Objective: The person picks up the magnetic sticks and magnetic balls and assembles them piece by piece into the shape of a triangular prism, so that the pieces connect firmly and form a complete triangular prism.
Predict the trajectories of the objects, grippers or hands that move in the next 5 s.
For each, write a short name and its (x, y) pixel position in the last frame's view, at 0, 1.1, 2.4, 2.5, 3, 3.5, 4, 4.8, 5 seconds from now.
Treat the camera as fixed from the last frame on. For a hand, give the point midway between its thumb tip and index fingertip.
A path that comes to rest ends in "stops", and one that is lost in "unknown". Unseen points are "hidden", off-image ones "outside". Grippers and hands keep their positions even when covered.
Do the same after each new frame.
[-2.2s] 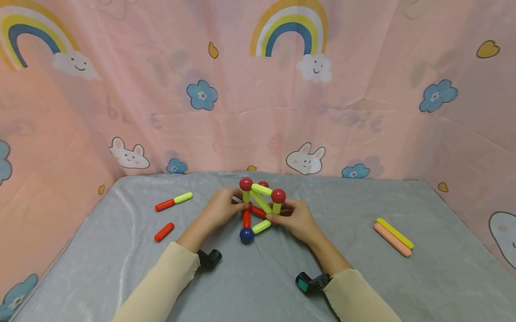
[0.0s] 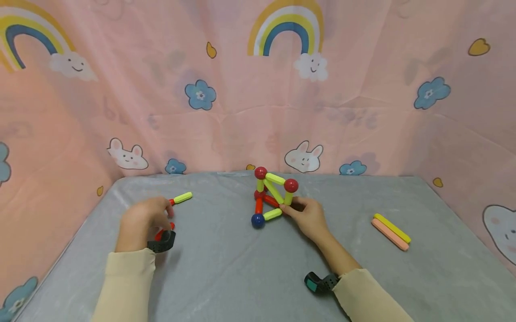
magnetic stick-and-ball structure: (271, 199) (268, 201) (268, 203) (268, 203) (260, 207) (260, 207) (260, 206) (266, 203) (271, 201)
short red magnetic stick: (164, 233) (244, 207) (246, 210) (246, 210) (238, 211) (238, 211) (238, 211) (247, 213) (254, 211)
red magnetic ball: hidden hidden hidden hidden hidden hidden (271, 184) (295, 172) (297, 168)
left hand: (180, 224) (254, 205) (258, 213) (258, 213) (250, 217) (248, 217) (249, 217) (258, 219) (265, 218)
right hand: (289, 204) (284, 214) (283, 216) (283, 216) (281, 219) (280, 187) (270, 187) (299, 171) (301, 167)

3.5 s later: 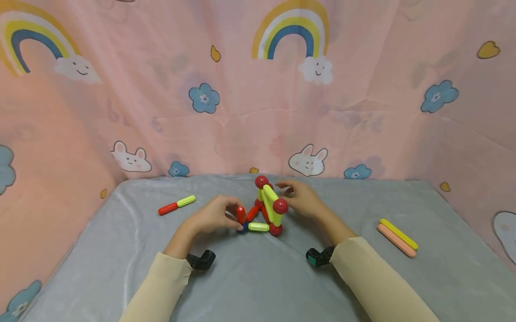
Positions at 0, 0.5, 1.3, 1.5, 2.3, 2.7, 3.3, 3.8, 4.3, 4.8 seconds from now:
magnetic stick-and-ball structure: (264, 211) (264, 210) (269, 207) (275, 205) (279, 205) stops
short red magnetic stick: (241, 215) (241, 215) (251, 217) (258, 215) (272, 216) (275, 218) stops
red magnetic ball: hidden (275, 188) (300, 175) (302, 172) (284, 190) (279, 200) (277, 207) stops
left hand: (252, 221) (252, 221) (262, 223) (269, 222) (283, 222) (284, 224) (283, 225) (283, 225) (282, 225) (271, 223)
right hand: (284, 191) (273, 191) (303, 174) (305, 171) (287, 189) (282, 200) (280, 207) (280, 210) (279, 212) (277, 222)

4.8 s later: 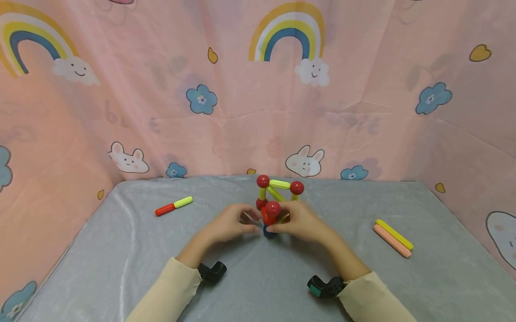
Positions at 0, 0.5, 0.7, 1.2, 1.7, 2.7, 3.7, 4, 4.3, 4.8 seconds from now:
long peach magnetic stick: (392, 241) (392, 241) (392, 241) (392, 241) (392, 241) (390, 237) (329, 218) (296, 209) (293, 208) (285, 210)
left hand: (268, 224) (252, 214) (251, 216) (263, 219) (278, 225) (282, 226) (278, 220) stops
right hand: (273, 222) (278, 226) (280, 226) (276, 226) (290, 226) (394, 237) (329, 219) (295, 211) (293, 211) (291, 213)

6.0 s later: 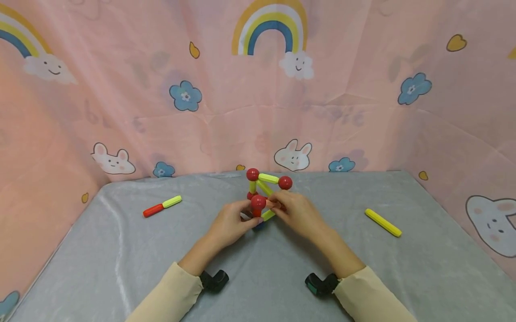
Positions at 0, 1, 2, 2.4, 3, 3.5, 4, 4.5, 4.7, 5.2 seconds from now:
magnetic stick-and-ball structure: (266, 198) (269, 197) (272, 201) (276, 201) (276, 200) (276, 200) (277, 199) (278, 199) (279, 200) (279, 204)
short red magnetic stick: (257, 214) (266, 213) (287, 216) (294, 212) (296, 210) stops
red magnetic ball: (258, 203) (266, 203) (286, 202) (294, 199) (298, 198) (299, 199) (299, 197) stops
long peach magnetic stick: (272, 205) (276, 200) (280, 198) (282, 197) (283, 196) stops
left hand: (269, 215) (273, 221) (264, 205) (270, 213) (270, 211) (274, 207) (282, 207) (280, 203) (274, 208) (274, 216)
right hand: (276, 207) (270, 210) (289, 208) (292, 203) (294, 200) (294, 201) (298, 214) (298, 212) (304, 209) (379, 212)

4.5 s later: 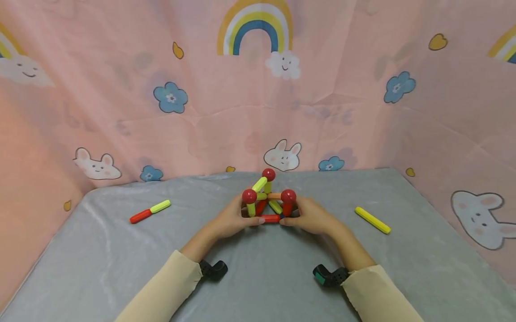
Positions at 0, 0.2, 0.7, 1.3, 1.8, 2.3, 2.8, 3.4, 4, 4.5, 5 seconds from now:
long yellow magnetic stick: (373, 220) (373, 220) (372, 219) (342, 199) (282, 214) (270, 213) (267, 211) (268, 210) (273, 211) stops
left hand: (270, 204) (264, 209) (264, 218) (259, 204) stops
right hand: (288, 212) (295, 209) (369, 209) (340, 199) (287, 214) (276, 216) (275, 213) (274, 211) (312, 192) (291, 218) (291, 219)

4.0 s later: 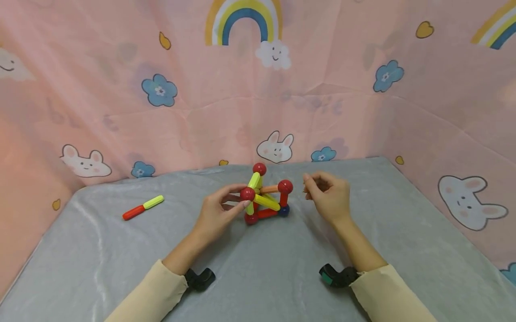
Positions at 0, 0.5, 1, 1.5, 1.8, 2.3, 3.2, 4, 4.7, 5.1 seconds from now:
short red magnetic stick: (284, 200) (284, 201) (285, 204) (285, 204) (287, 202) (286, 204) (273, 211) stops
red magnetic ball: (285, 187) (286, 189) (287, 191) (287, 191) (289, 190) (288, 191) (275, 199) stops
long yellow magnetic stick: (267, 202) (267, 203) (267, 203) (267, 205) (267, 204) (268, 204) (255, 205) stops
short lime magnetic stick: (153, 202) (153, 202) (153, 202) (153, 202) (153, 202) (153, 202) (153, 202) (158, 199) (181, 181) (189, 185)
short red magnetic stick: (134, 212) (134, 212) (134, 212) (134, 212) (134, 212) (134, 212) (134, 212) (153, 203) (168, 197) (200, 205)
left hand: (255, 194) (256, 194) (256, 194) (257, 194) (262, 199) (271, 196) (250, 201) (175, 198) (193, 183) (202, 186)
right hand: (305, 183) (285, 209) (285, 210) (285, 208) (287, 207) (289, 210) (281, 217) (283, 212) stops

